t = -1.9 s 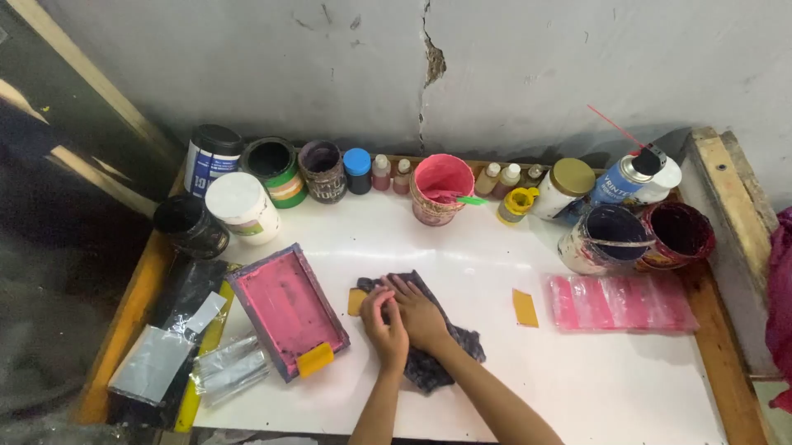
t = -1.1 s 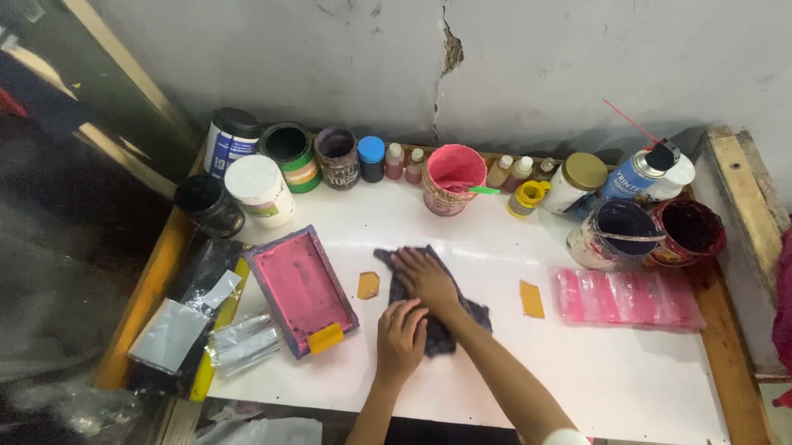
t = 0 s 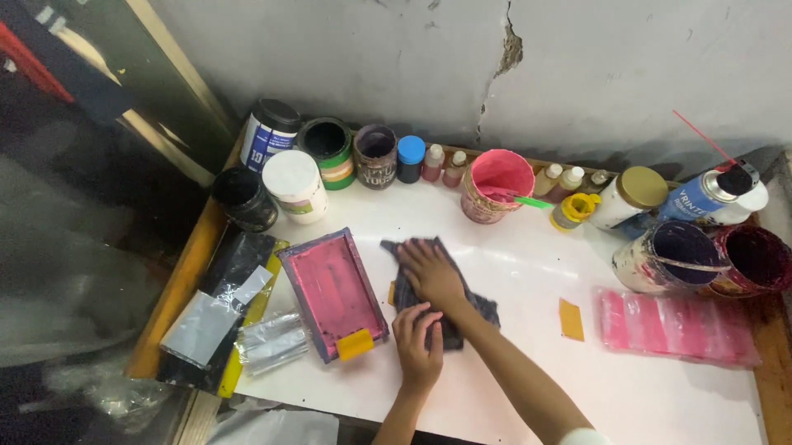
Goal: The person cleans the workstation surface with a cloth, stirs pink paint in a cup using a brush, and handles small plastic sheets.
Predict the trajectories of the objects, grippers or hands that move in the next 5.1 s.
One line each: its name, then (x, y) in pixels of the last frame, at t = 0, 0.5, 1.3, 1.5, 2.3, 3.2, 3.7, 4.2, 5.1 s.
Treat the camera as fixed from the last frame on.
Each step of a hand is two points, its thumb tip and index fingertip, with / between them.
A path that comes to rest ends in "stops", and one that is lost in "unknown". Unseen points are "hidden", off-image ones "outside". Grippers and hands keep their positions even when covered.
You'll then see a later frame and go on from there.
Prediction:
dark plaid cloth: (436, 294) (434, 267) (494, 294) (540, 299) (543, 290) (518, 315) (564, 422) (532, 319) (502, 279)
left hand: (435, 324)/(439, 314) (436, 324)/(440, 315) (440, 323)/(440, 313) (440, 325)/(441, 315) (451, 325)/(450, 315) (452, 326)/(452, 317) (455, 327)/(457, 319) (446, 325)/(448, 317) (445, 322)/(446, 313)
right hand: (405, 273)/(398, 247) (408, 238)/(404, 216) (470, 264)/(473, 239) (529, 265)/(540, 243) (539, 253)/(578, 247) (512, 277)/(555, 270) (562, 383)/(587, 364) (514, 281)/(521, 258) (493, 244)/(529, 234)

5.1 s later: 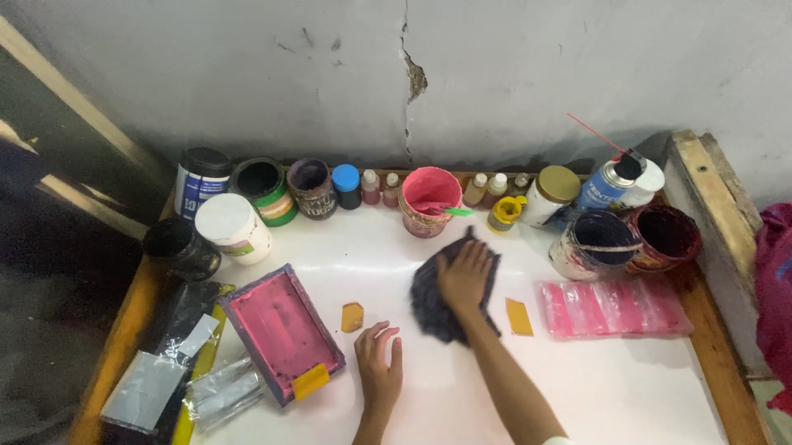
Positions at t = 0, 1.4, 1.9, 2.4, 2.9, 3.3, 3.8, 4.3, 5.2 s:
dark plaid cloth: (453, 289) (473, 298) (440, 374) (438, 369) (427, 363) (426, 378) (425, 370) (441, 382) (505, 279)
left hand: (396, 340)/(397, 331) (390, 341)/(393, 333) (425, 349)/(423, 335) (434, 332)/(428, 311) (410, 336)/(410, 320) (410, 328)/(415, 323) (415, 363)/(413, 351) (408, 335)/(423, 343) (395, 331)/(395, 323)
right hand: (439, 257)/(471, 242) (453, 269)/(475, 247) (435, 329)/(440, 318) (438, 342)/(434, 318) (424, 354)/(414, 326) (437, 380)/(417, 351) (427, 372)/(417, 341) (458, 393)/(426, 365) (481, 263)/(502, 252)

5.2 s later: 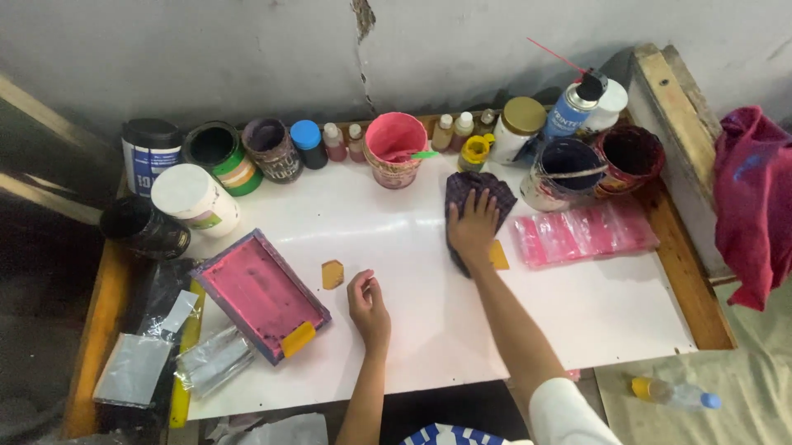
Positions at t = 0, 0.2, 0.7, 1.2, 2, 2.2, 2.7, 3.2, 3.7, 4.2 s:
dark plaid cloth: (476, 218) (422, 231) (420, 288) (425, 282) (440, 298) (465, 259) (456, 280) (458, 239) (459, 272) (405, 293)
left hand: (371, 279)/(370, 272) (368, 280)/(367, 273) (411, 289)/(404, 284) (372, 290)/(366, 284) (371, 283)/(368, 275) stops
right hand: (451, 205)/(472, 192) (402, 230)/(411, 213) (427, 263)/(425, 253) (398, 261)/(415, 238) (413, 299)/(406, 274) (441, 249)/(453, 222) (430, 265)/(454, 244) (452, 208)/(477, 191) (451, 242)/(476, 219) (376, 282)/(369, 256)

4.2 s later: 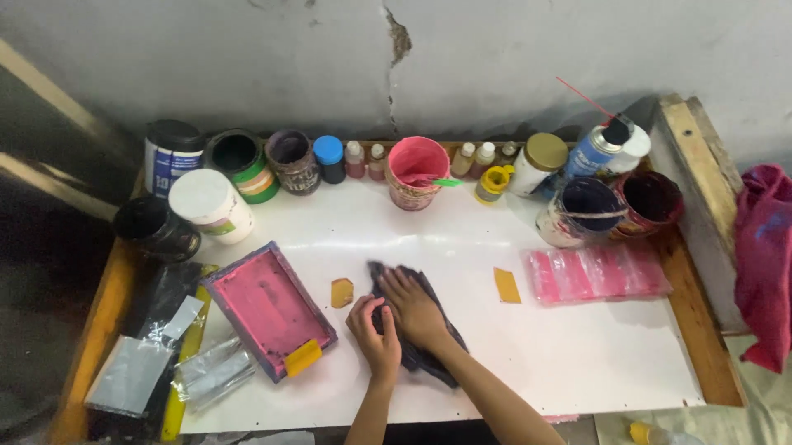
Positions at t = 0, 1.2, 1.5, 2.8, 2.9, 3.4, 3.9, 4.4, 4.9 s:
dark plaid cloth: (415, 321) (371, 280) (379, 288) (453, 335) (436, 347) (520, 380) (552, 362) (560, 362) (560, 362)
left hand: (384, 310)/(382, 302) (382, 305)/(383, 298) (379, 308)/(383, 300) (384, 310)/(387, 306) (384, 310)/(388, 306) (381, 310)/(387, 308) (376, 306)/(382, 303) (431, 222)/(388, 210) (445, 192)/(399, 167)
right hand: (386, 307)/(381, 279) (330, 277)/(315, 260) (338, 287)/(328, 261) (436, 301)/(455, 277) (403, 320)/(415, 288) (488, 374)/(478, 340) (487, 347)/(486, 321) (455, 311)/(457, 288) (431, 305)/(436, 281)

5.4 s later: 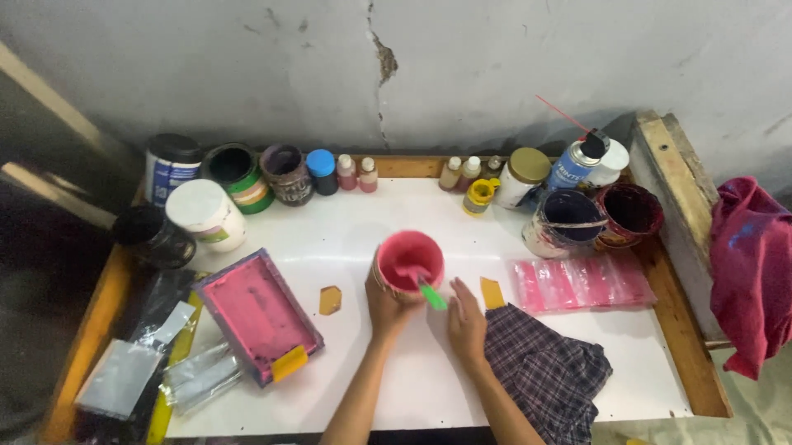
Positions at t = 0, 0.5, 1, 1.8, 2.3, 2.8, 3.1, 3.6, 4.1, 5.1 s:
pink paint cup: (408, 265) (414, 301) (412, 301) (408, 316) (409, 314) (408, 311) (411, 308) (416, 309) (405, 318) (409, 317)
green-handled brush: (427, 289) (436, 338) (426, 356) (452, 352) (439, 364) (433, 358) (454, 354) (431, 365) (417, 372) (435, 337)
left hand: (437, 288)/(400, 247) (432, 319)/(388, 277) (433, 316)/(406, 281) (424, 330)/(400, 291) (414, 317)/(392, 286) (419, 324)/(373, 291) (422, 314)/(380, 302) (423, 317)/(387, 306) (424, 325)/(385, 292) (437, 341)/(388, 294)
right hand: (452, 301)/(454, 281) (429, 363)/(426, 346) (417, 363)/(416, 346) (448, 363)/(443, 341) (448, 367)/(439, 366) (440, 363)/(436, 360) (450, 359)/(446, 349) (430, 371)/(429, 364) (409, 377)/(406, 367) (432, 355)/(427, 335)

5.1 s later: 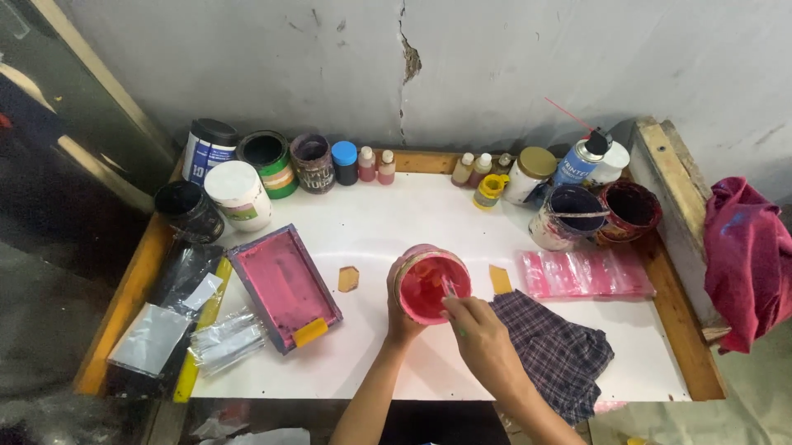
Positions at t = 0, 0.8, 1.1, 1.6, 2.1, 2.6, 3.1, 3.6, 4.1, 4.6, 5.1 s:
green-handled brush: (453, 303) (447, 326) (442, 321) (444, 330) (461, 327) (463, 309) (482, 306) (493, 312) (490, 313) (488, 317) (464, 322)
left hand: (454, 307)/(412, 261) (455, 309)/(412, 265) (457, 305)/(430, 259) (455, 310)/(412, 266) (456, 307)/(411, 266) (454, 297)/(415, 272) (450, 296)/(419, 275) (449, 295)/(417, 274) (441, 286)/(410, 274) (449, 292)/(407, 266) (447, 295)/(406, 270)
right hand: (449, 318)/(446, 300) (450, 354)/(441, 340) (446, 350)/(435, 333) (444, 355)/(437, 338) (455, 337)/(449, 317) (458, 324)/(456, 302) (486, 322)/(473, 299) (493, 320)/(487, 304) (500, 322)/(493, 310) (499, 326)/(491, 312) (458, 329)/(457, 312)

